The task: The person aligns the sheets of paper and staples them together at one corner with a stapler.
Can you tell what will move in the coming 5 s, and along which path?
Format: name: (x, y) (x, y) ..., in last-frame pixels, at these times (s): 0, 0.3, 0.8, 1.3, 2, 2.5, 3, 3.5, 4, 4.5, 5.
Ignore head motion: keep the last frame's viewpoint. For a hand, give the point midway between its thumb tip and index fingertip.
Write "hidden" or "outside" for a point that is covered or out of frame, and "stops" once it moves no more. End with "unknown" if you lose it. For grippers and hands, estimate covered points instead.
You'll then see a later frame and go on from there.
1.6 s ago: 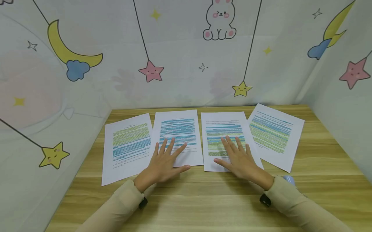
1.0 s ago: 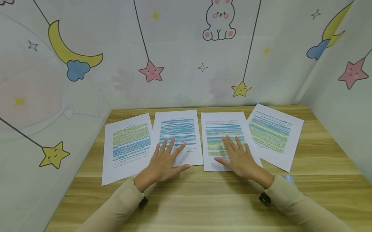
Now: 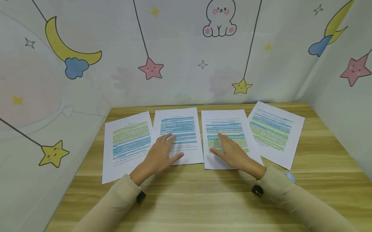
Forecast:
left hand: (177, 144) (173, 141) (166, 135) (157, 132) (149, 130) stops
right hand: (211, 140) (207, 138) (202, 135) (198, 130) (195, 126) stops

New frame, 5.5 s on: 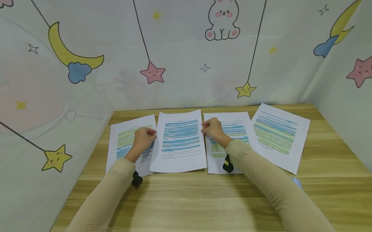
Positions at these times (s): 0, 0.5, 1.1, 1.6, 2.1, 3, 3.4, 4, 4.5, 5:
paper sheet with blue highlighting: (180, 140) (182, 140) (185, 142) (190, 146) (194, 152) (199, 165) (200, 171) (198, 179) stops
left hand: (154, 134) (155, 133) (157, 136) (161, 140) (163, 144) (167, 155) (167, 161) (167, 167) (167, 169) (166, 171)
right hand: (198, 127) (201, 127) (205, 129) (210, 132) (215, 136) (221, 147) (222, 154) (222, 161) stops

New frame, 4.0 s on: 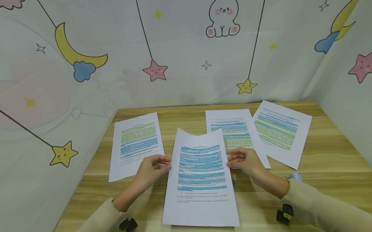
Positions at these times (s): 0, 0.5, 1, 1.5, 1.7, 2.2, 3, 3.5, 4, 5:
left hand: (169, 163) (170, 165) (169, 166) (168, 168) (168, 168) (168, 162) (176, 150) (181, 143) (190, 136) (197, 129)
right hand: (223, 157) (222, 158) (221, 159) (221, 161) (221, 161) (223, 158) (233, 146) (239, 140) (242, 134) (248, 126)

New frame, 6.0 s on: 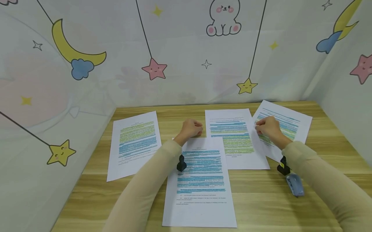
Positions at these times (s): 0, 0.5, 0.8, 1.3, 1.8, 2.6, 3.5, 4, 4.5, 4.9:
paper sheet with blue and green highlighting: (232, 138) (232, 138) (232, 138) (233, 137) (234, 137) (235, 136) (238, 134) (235, 135) (236, 132) (239, 130)
left hand: (199, 127) (201, 127) (202, 127) (203, 126) (205, 126) (205, 126) (208, 124) (206, 124) (207, 122) (208, 121)
right hand: (251, 126) (251, 126) (251, 126) (251, 125) (251, 125) (251, 125) (254, 121) (251, 121) (252, 116) (254, 113)

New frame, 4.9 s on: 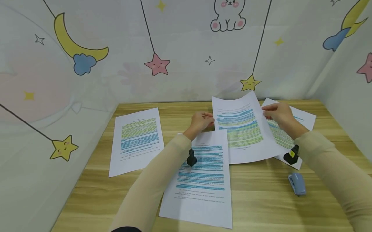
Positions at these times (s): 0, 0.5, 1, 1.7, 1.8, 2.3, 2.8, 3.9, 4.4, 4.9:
paper sheet with blue and green highlighting: (241, 128) (243, 127) (248, 126) (247, 126) (247, 126) (243, 130) (234, 134) (217, 144) (209, 153) (205, 161)
left hand: (210, 118) (212, 116) (216, 115) (215, 116) (215, 117) (211, 118) (203, 121) (187, 129) (180, 135) (177, 140)
right hand: (257, 111) (261, 110) (267, 108) (267, 110) (266, 110) (262, 114) (254, 118) (240, 130) (232, 138) (228, 146)

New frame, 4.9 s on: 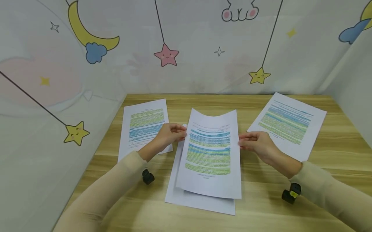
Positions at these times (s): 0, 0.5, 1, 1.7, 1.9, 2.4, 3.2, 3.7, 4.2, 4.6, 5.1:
paper sheet with blue and green highlighting: (211, 152) (207, 158) (205, 162) (204, 164) stops
left hand: (184, 132) (180, 136) (178, 139) (177, 142) (176, 144) (175, 145) (174, 146) (173, 146) (168, 142) (161, 138) (153, 137)
right hand: (234, 139) (231, 144) (229, 149) (228, 152) (228, 152) (228, 152) (228, 150) (228, 143) (217, 135) (207, 131) (196, 127)

